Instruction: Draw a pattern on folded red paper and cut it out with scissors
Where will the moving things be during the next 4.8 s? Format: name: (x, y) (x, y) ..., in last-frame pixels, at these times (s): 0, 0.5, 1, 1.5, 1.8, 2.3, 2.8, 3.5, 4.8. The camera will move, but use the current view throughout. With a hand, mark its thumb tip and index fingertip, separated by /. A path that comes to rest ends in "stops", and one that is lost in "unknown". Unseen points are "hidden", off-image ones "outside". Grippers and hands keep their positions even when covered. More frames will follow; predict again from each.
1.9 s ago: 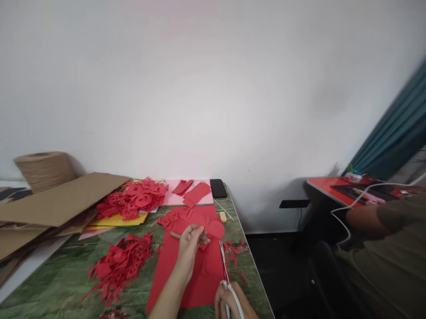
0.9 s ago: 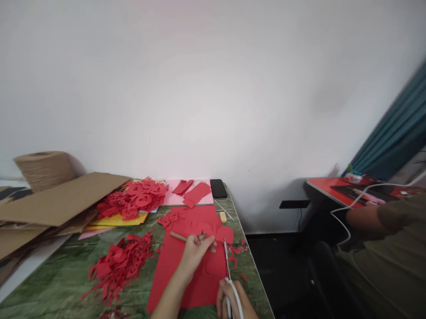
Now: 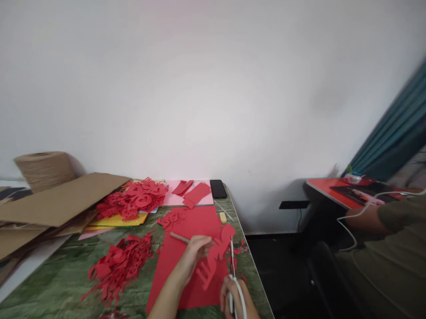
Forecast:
folded red paper cutout: (216, 253) (212, 257) (214, 259) (215, 259) (214, 258) (215, 259) (219, 255) (215, 243) (216, 240)
left hand: (210, 234)/(213, 244) (218, 240)/(213, 246) (220, 241)/(213, 249) (220, 240)/(213, 250) (219, 240)/(212, 249) (221, 242)/(214, 249) (225, 253)/(220, 249) (218, 243)/(213, 242) (214, 237)/(211, 245)

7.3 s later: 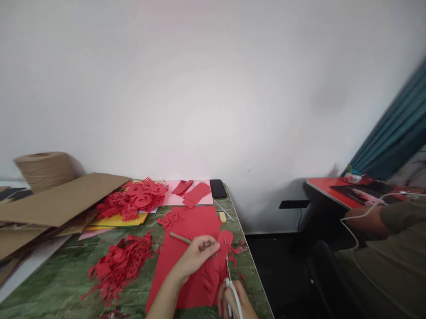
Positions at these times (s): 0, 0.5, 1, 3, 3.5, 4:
folded red paper cutout: (218, 261) (224, 269) (230, 270) (239, 255) (240, 257) (240, 253)

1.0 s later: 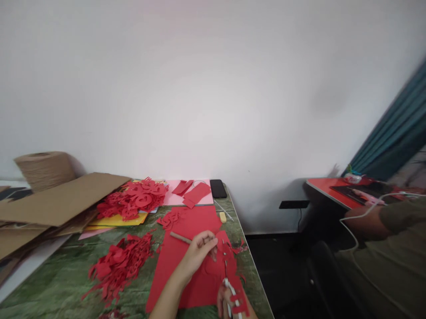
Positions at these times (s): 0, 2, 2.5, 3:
folded red paper cutout: (230, 270) (239, 255) (240, 257) (240, 253)
left hand: (219, 239)/(216, 246) (222, 244)/(217, 255) stops

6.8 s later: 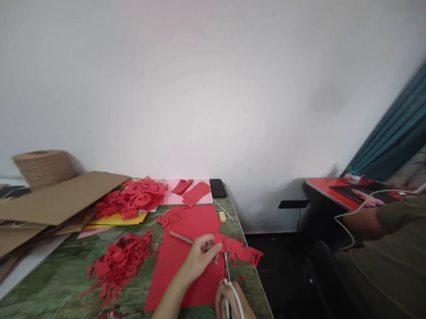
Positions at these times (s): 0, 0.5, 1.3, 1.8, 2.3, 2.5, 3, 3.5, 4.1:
white-handled scissors: (228, 279) (228, 280) (227, 280) (226, 286) (225, 293) (225, 296) (225, 295) (228, 279) (227, 278)
folded red paper cutout: (236, 250) (239, 252) (232, 262) (228, 273) (223, 270) (223, 270) (226, 270) (238, 273) (242, 263)

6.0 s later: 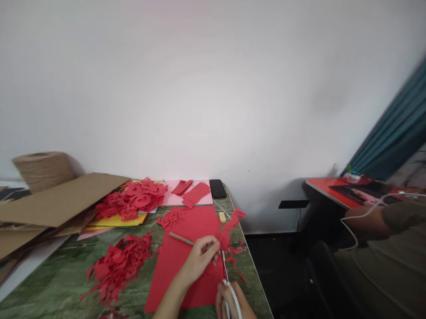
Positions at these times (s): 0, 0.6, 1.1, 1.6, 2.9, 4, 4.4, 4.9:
white-handled scissors: (226, 279) (227, 279) (225, 279) (234, 278) (251, 272) (254, 272) (258, 272) (257, 270)
folded red paper cutout: (227, 232) (229, 237) (214, 235) (214, 233) (223, 244) (230, 247) (225, 242) (224, 246)
left hand: (222, 243)/(219, 254) (223, 244)/(221, 257) (210, 232)/(208, 244) (215, 237)/(214, 247) (226, 257)/(222, 241) (226, 251)/(224, 243) (223, 245)/(221, 245) (223, 245)/(221, 250)
right hand: (224, 281)/(220, 304) (223, 279)/(220, 304) (220, 281)/(218, 304) (223, 271)/(217, 275) (226, 270)/(229, 276) (226, 270)/(233, 279) (231, 267)/(235, 283) (232, 264)/(236, 284)

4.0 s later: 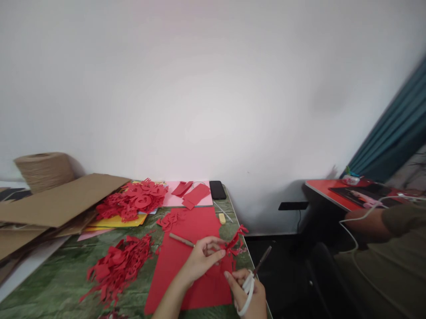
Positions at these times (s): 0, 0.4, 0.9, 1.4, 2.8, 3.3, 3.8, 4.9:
folded red paper cutout: (230, 248) (225, 243) (224, 248) (225, 249) (219, 249) (225, 252) (222, 246) (224, 252)
left hand: (226, 252)/(224, 244) (224, 246)/(221, 247) (223, 246)/(221, 251) (228, 260)/(222, 243) (231, 265)/(229, 248) (227, 254)/(224, 250) (226, 251)/(225, 249) (229, 262)/(228, 256)
right hand: (226, 271)/(233, 280) (231, 268)/(235, 284) (232, 265)/(236, 285) (229, 266)/(232, 282) (229, 268)/(229, 276) (234, 264)/(232, 274) (228, 268)/(229, 272) (233, 265)/(233, 278)

